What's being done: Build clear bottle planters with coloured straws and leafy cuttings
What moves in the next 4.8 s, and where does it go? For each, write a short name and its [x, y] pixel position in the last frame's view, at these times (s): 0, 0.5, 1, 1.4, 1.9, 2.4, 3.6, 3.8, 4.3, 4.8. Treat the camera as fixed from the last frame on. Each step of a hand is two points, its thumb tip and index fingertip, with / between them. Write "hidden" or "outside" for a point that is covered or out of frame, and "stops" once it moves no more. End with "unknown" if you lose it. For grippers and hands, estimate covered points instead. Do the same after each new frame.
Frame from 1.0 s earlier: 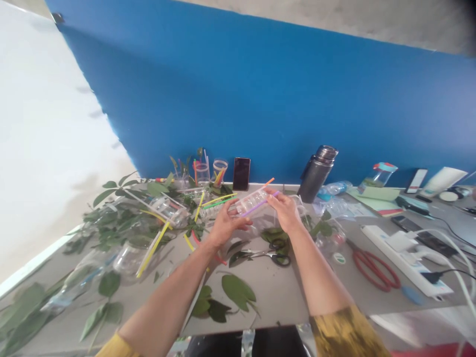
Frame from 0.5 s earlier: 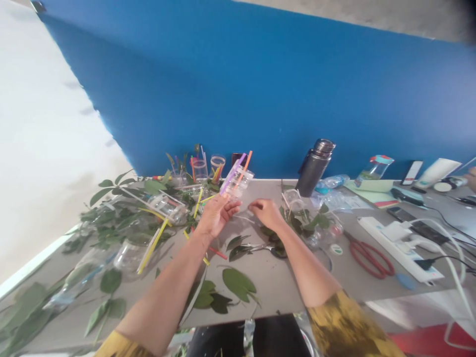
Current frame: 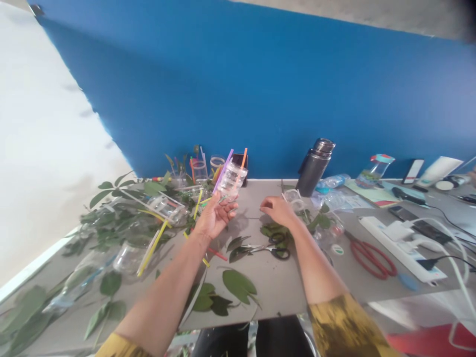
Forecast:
clear plastic bottle with purple and orange straws: [231, 181] [241, 188] [239, 188] [242, 191] [242, 193] [246, 194] stops
white straw: [254, 218] [247, 209] [266, 192] [258, 190] [251, 194] [252, 195] [250, 199] [250, 200] [256, 197] [255, 196]
left hand: [221, 189]/[230, 191] [230, 195]/[239, 199] [229, 195]/[237, 201] [237, 201]/[236, 198] [244, 209]/[236, 199] [241, 210]/[236, 202] [242, 208]/[239, 204] [242, 208]/[239, 205] [243, 208]/[241, 204] [242, 206]/[239, 201]
right hand: [261, 210]/[260, 210] [259, 205]/[256, 204] [260, 199]/[260, 200] [254, 197]/[253, 196] [250, 200]/[249, 202] [257, 195]/[260, 184] [254, 197]/[257, 198] [255, 196]/[257, 198] [258, 192]/[264, 178] [252, 197]/[257, 191]

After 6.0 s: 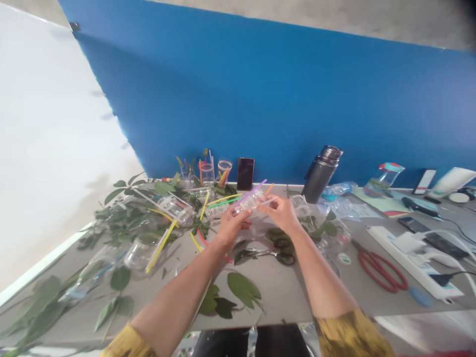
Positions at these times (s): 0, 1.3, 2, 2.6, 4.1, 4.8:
clear plastic bottle with purple and orange straws: [250, 202] [257, 204] [257, 203] [256, 204] [248, 191] [243, 189]
white straw: [257, 205] [261, 208] [260, 207] [258, 209] [239, 180] [237, 179]
left hand: [252, 209]/[248, 205] [253, 211]/[252, 215] [255, 215]/[252, 203] [254, 215]/[250, 199] [236, 202]/[249, 205] [237, 201]/[235, 204]

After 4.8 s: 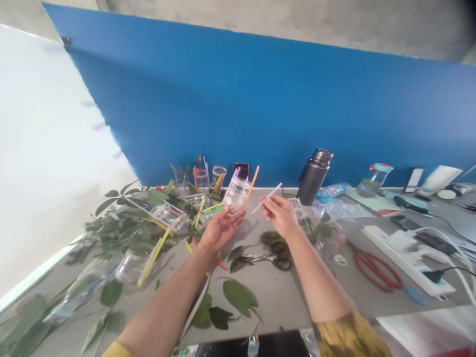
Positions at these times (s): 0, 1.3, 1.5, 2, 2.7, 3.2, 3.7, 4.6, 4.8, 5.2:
clear plastic bottle with purple and orange straws: [237, 194] [249, 205] stops
white straw: [267, 198] [257, 204] [257, 204] [249, 212] [254, 206] [257, 202] [256, 206] stops
left hand: [231, 206]/[230, 210] [246, 218]/[242, 206] [245, 217]/[242, 206] [240, 215]/[239, 207] [244, 215]/[240, 207] [243, 213]/[240, 206] [247, 215]/[244, 206] [246, 216]/[235, 201] [246, 215]/[236, 201] [247, 219]/[236, 200]
right hand: [264, 199]/[261, 201] [253, 205]/[255, 209] [253, 205]/[256, 209] [262, 203]/[252, 201] [258, 206]/[251, 202] [258, 202]/[258, 200] [260, 202]/[259, 202] [256, 208]/[259, 201] [253, 207]/[256, 199] [255, 207]/[260, 196]

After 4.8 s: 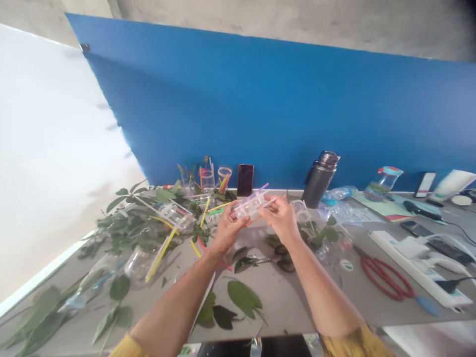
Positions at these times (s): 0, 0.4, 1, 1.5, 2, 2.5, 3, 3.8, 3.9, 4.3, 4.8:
white straw: [260, 207] [262, 208] [262, 206] [263, 207] [261, 209] [259, 207] [262, 208] [261, 210] [262, 210] [247, 198] [249, 195]
left hand: [251, 215]/[241, 201] [253, 219]/[241, 200] [251, 217]/[239, 200] [253, 220]/[243, 201] [250, 217]/[244, 204] [249, 218]/[245, 205] [250, 216]/[249, 207] [254, 221]/[248, 210] [253, 221]/[249, 210] [244, 216]/[244, 214] [243, 214]/[253, 214]
right hand: [258, 208]/[261, 200] [261, 207]/[265, 197] [257, 210]/[268, 188] [256, 212]/[269, 186] [260, 207]/[268, 188] [262, 204]/[271, 189] [268, 200]/[274, 189] [265, 205]/[270, 195] [265, 205]/[270, 196] [281, 196]/[283, 195] [256, 217]/[260, 191]

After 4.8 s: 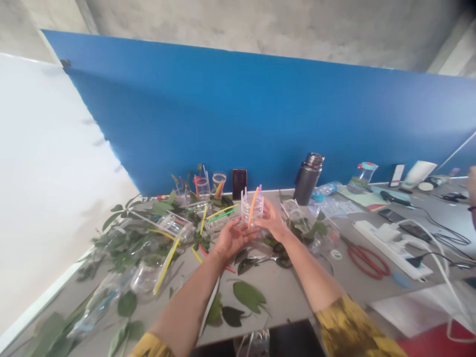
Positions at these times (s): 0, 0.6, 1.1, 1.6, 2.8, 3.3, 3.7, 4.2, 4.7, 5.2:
clear plastic bottle with purple and orange straws: [252, 207] [252, 218] [250, 223] stops
white straw: [242, 203] [243, 209] [242, 214] stops
green leaf cutting: hidden hidden hidden hidden [244, 169] [255, 181] [254, 186] [254, 187] [254, 188] [252, 194]
left hand: [243, 221]/[251, 219] [250, 230]/[244, 220] [240, 233]/[244, 224] [240, 239]/[239, 243] [237, 238]/[239, 221] [250, 234]/[240, 215] stops
right hand: [255, 222]/[256, 197] [254, 232]/[251, 208] [270, 208]/[270, 204] [255, 192]/[252, 189] [249, 176]/[246, 171] [258, 185]/[257, 186] [257, 188]/[255, 189] [257, 189]/[255, 189] [257, 191]/[254, 191] [257, 196]/[253, 196]

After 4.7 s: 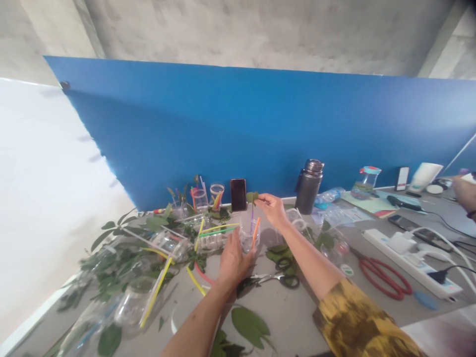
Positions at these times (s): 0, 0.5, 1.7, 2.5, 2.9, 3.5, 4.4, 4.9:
green leaf cutting: hidden hidden hidden hidden [250, 177] [222, 196] [233, 203] [236, 206]
left hand: [250, 249]/[240, 227] [251, 248]/[239, 227] [252, 247]/[241, 226] [251, 246]/[241, 226] [240, 238]/[236, 227] [232, 201]/[230, 201] [236, 213]/[234, 213] [238, 216]/[236, 218]
right hand: [255, 201]/[253, 201] [256, 206]/[253, 206] [270, 208]/[272, 203] [269, 193]/[267, 193] [262, 174]/[263, 176] [261, 187]/[259, 185] [259, 214]/[255, 211] [258, 216]/[254, 213]

